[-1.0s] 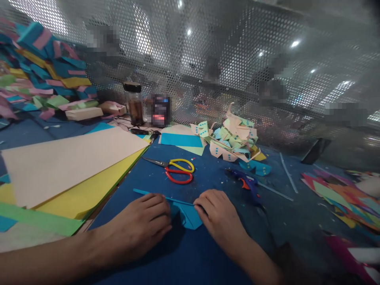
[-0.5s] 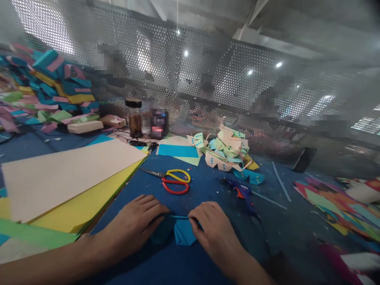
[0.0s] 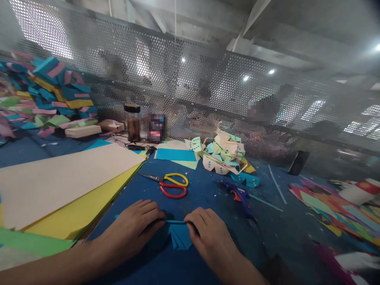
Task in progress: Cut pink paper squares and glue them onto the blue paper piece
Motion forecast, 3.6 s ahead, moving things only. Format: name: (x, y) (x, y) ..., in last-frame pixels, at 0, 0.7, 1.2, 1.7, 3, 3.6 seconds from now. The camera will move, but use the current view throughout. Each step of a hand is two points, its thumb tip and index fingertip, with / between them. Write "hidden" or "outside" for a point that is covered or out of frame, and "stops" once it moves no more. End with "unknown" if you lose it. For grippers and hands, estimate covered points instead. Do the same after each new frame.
left hand: (162, 221)/(164, 224) (162, 223)/(162, 227) (162, 224)/(159, 231) (162, 223)/(157, 231) (161, 216)/(161, 215) unknown
right hand: (191, 223)/(186, 226) (186, 228)/(184, 227) (186, 228)/(185, 229) (186, 226)/(189, 229) (191, 221)/(191, 215) (203, 190)/(199, 186)

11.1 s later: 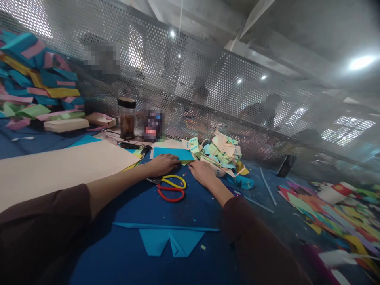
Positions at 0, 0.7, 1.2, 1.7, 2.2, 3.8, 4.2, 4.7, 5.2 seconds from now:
pink paper sheet: hidden hidden hidden hidden hidden (193, 155) (194, 163) (161, 155) (157, 153)
left hand: (177, 166)/(181, 163) (177, 166)/(182, 163) (175, 166)/(182, 165) (176, 165)/(182, 159) (177, 165)/(182, 159) (181, 155)/(182, 159) (186, 166)/(184, 169) (165, 156)/(161, 157) (158, 152)/(153, 156)
right hand: (190, 167)/(190, 166) (187, 164)/(190, 160) (187, 164)/(190, 160) (187, 163)/(191, 158) (184, 162)/(189, 158) (208, 149)/(206, 150) (219, 157)/(217, 160) (197, 164)/(191, 167) (170, 191)/(171, 183)

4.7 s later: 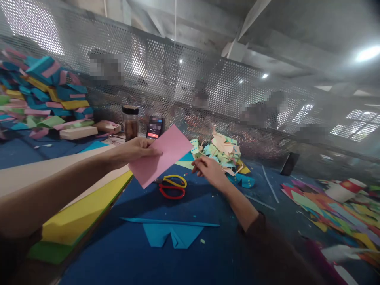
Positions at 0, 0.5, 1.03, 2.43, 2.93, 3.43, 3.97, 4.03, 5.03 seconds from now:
pink paper sheet: (161, 155) (158, 154) (158, 154) hidden hidden (158, 181) stops
red and yellow scissors: (164, 185) (164, 185) (179, 177) (208, 208) stops
left hand: (164, 156)/(161, 157) (158, 153)/(154, 157) (158, 150)/(154, 156) unknown
right hand: (196, 163)/(191, 167) (171, 190)/(173, 183) (182, 183)/(187, 177) (202, 220)/(201, 221) (201, 223)/(202, 224) stops

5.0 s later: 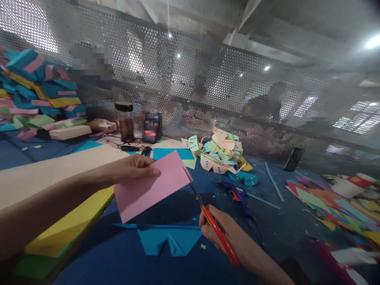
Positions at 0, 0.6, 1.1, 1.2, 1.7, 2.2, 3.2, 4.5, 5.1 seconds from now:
right hand: (203, 228)/(204, 230) (202, 229)/(205, 231) (201, 227)/(205, 232) (201, 227)/(206, 232) (202, 226)/(207, 232) (202, 228)/(206, 231) (201, 227)/(207, 232) (199, 220)/(207, 230) (201, 209)/(207, 234)

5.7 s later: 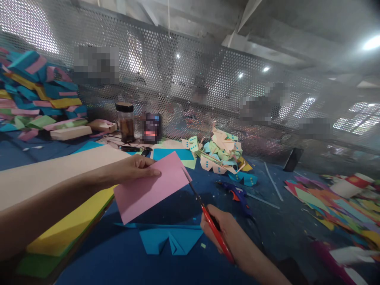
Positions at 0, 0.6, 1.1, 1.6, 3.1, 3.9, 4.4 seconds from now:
pink paper sheet: (151, 187) (148, 189) (149, 190) (147, 194) (145, 208) stops
red and yellow scissors: (205, 211) (204, 212) (203, 213) (203, 214) stops
left hand: (162, 173)/(153, 182) (163, 172)/(153, 182) (163, 174)/(154, 183) (161, 180)/(154, 187) (161, 191)/(154, 199) stops
right hand: (202, 210)/(205, 234) (203, 221)/(209, 232) (204, 231)/(206, 232) (202, 231)/(203, 233) stops

